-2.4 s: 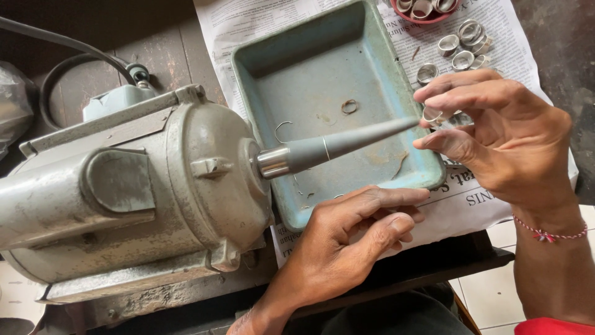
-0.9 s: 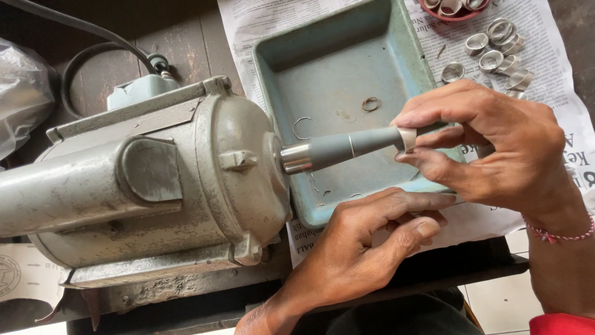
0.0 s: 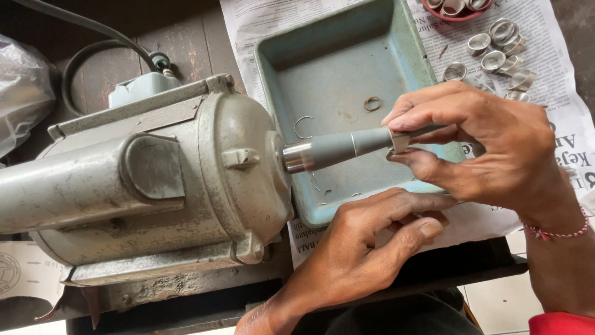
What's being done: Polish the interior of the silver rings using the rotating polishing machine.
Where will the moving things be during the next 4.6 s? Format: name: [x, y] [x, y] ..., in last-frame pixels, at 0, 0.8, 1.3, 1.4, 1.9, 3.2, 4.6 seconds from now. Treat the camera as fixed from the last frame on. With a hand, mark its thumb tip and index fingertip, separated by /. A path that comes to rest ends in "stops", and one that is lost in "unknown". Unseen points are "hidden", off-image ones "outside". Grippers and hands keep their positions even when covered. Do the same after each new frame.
wide silver ring: [399, 140] [395, 137] [392, 134] [393, 134] [394, 134] [402, 138] [491, 121]
right hand: [393, 149]/[403, 124] [395, 148]/[396, 119] [392, 147]/[393, 117] [390, 147]/[394, 117] [393, 148]/[394, 120] [396, 143]/[408, 121] [485, 143]/[508, 104]

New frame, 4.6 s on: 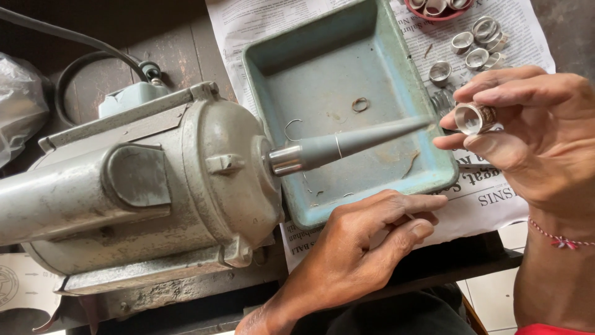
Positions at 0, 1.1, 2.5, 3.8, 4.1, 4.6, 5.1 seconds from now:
wide silver ring: [473, 118] [443, 120] [392, 142] stops
left hand: [427, 226]/[445, 202] [434, 229]/[450, 204] [429, 234]/[447, 210] [430, 237]/[446, 215] [430, 238]/[446, 216] [431, 245]/[448, 221] [433, 245]/[448, 220]
right hand: [469, 140]/[489, 101] [441, 137]/[456, 104] [391, 151]/[395, 121] [387, 156]/[389, 122] [387, 153]/[388, 122] [383, 158]/[391, 120] [384, 146]/[400, 123]

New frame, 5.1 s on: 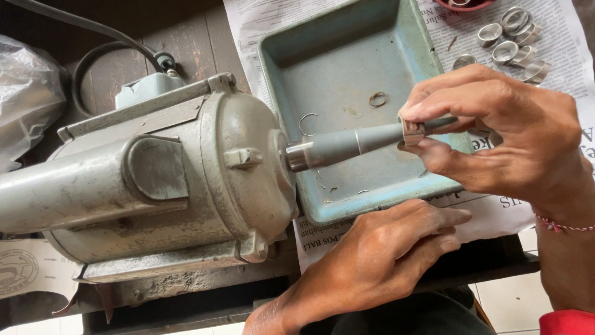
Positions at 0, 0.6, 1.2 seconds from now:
wide silver ring: [412, 131] [514, 113] [519, 110]
right hand: [404, 138]/[423, 113] [502, 137]/[535, 93] [533, 124]/[535, 116]

